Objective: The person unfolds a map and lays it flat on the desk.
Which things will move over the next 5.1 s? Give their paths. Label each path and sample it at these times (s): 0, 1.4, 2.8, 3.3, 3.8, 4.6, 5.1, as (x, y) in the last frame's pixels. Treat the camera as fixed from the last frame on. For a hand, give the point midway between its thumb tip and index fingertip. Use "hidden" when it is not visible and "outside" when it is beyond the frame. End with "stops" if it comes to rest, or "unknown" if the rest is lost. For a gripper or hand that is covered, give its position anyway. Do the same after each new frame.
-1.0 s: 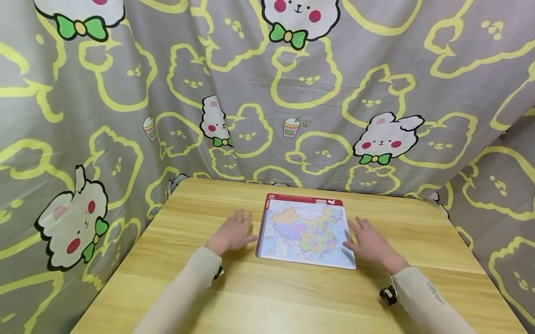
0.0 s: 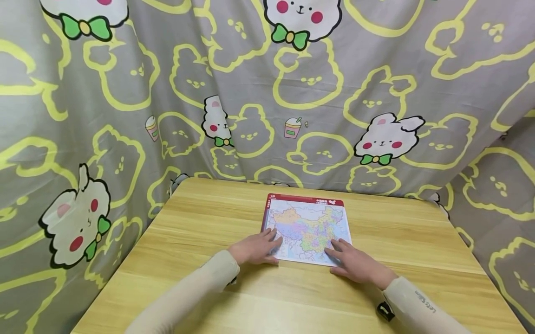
folding map with red border: (307, 230) (304, 229) (302, 232) (301, 233) (299, 234) stops
left hand: (282, 253) (280, 256) (285, 268) (286, 273) (288, 276) (290, 279) (292, 281)
right hand: (329, 261) (330, 258) (333, 254) (333, 253) (334, 252) (334, 248) (334, 246)

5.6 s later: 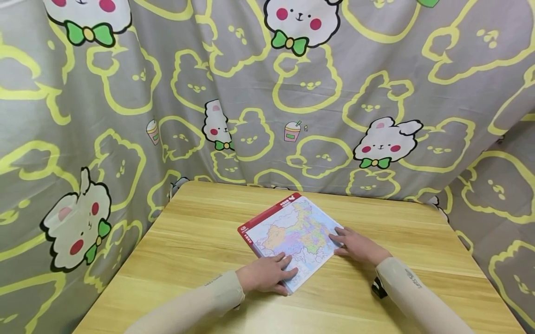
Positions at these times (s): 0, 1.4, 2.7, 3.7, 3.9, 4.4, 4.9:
left hand: (295, 286) (303, 286) (272, 257) (262, 253) unknown
right hand: (333, 245) (330, 236) (315, 261) (298, 285) stops

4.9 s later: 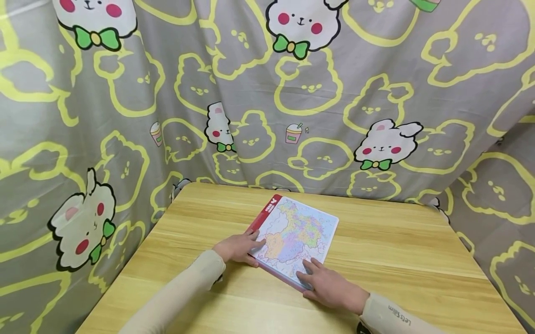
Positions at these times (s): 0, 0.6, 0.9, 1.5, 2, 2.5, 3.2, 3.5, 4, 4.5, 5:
folding map with red border: (292, 239) (291, 238) (291, 237) (291, 235) (291, 233) (292, 232) (294, 229) (294, 227) stops
right hand: (300, 287) (304, 282) (305, 279) (309, 275) (312, 270) (314, 266) (315, 260) (315, 259) stops

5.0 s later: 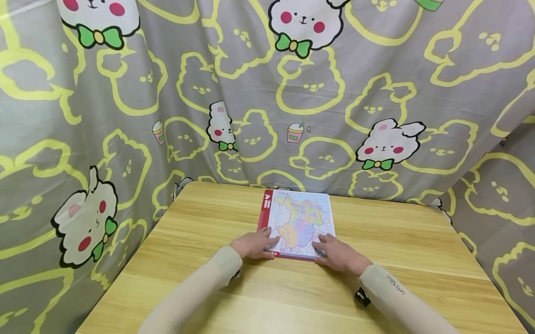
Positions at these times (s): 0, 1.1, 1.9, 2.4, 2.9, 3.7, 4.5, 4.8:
left hand: (278, 251) (266, 247) (266, 247) unknown
right hand: (315, 254) (313, 251) (280, 249) (274, 252) (274, 252) (275, 248) (278, 238) (280, 236)

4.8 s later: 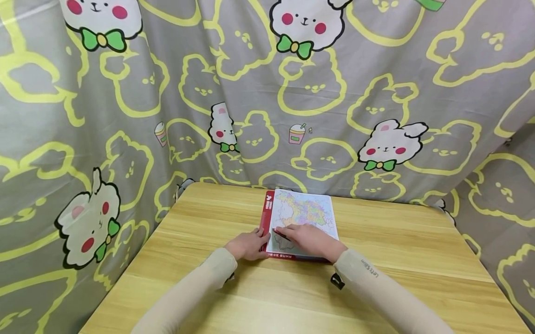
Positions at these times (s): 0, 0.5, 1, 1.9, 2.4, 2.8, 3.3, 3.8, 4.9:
folding map with red border: (299, 220) (300, 218) (301, 215) (299, 223) (300, 222) (301, 222) (303, 222) (305, 221) (311, 221)
left hand: (270, 247) (272, 248) (273, 249) (268, 249) (264, 250) (260, 250) (257, 249) (250, 250) (244, 250)
right hand: (281, 237) (285, 231) (291, 230) (309, 222) (319, 219) (325, 218) (333, 218) (339, 219) (357, 223)

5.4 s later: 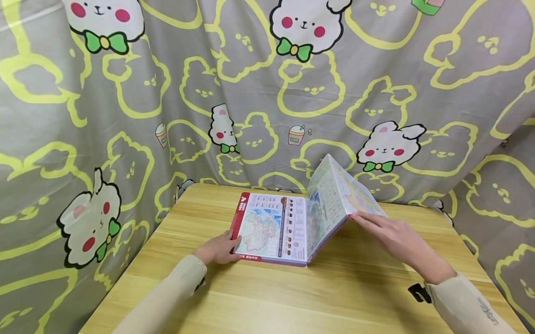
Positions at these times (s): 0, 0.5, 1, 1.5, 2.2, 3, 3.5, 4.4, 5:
left hand: (241, 249) (237, 250) (233, 250) (229, 249) (224, 248) (219, 246) (215, 245) unknown
right hand: (363, 225) (367, 227) (369, 229) (372, 233) (373, 238) (371, 242) (369, 247) (364, 251) (364, 257)

